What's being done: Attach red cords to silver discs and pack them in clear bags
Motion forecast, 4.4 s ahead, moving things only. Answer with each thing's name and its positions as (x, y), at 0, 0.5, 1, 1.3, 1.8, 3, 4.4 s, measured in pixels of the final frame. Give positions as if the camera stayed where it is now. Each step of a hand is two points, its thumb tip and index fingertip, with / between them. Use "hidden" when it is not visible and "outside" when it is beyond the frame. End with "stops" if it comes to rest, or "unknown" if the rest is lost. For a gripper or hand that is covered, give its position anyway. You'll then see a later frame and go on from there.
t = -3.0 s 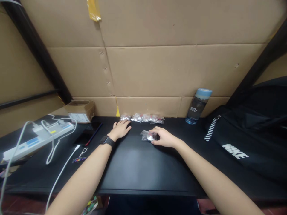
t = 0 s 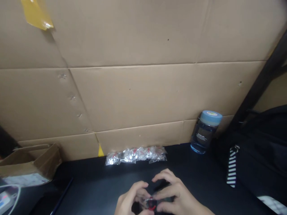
small clear plastic bag: (147, 202) (146, 203) (145, 198) (145, 196) (143, 194) (101, 174) (77, 169)
silver disc with red cord: (151, 204) (150, 205) (151, 199) (152, 197) (153, 195) (154, 193) (152, 199)
right hand: (157, 214)/(152, 200) (153, 211)/(149, 203) (154, 203)/(151, 200) (153, 202)/(151, 199) (154, 200)/(152, 199) (155, 194)/(155, 198) (153, 198)/(155, 204)

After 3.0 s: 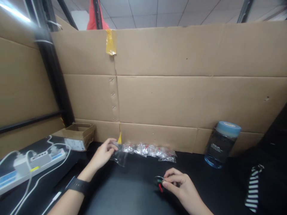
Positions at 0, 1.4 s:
small clear plastic bag: (118, 155) (102, 148)
left hand: (114, 150)/(117, 141) (109, 150)/(104, 145)

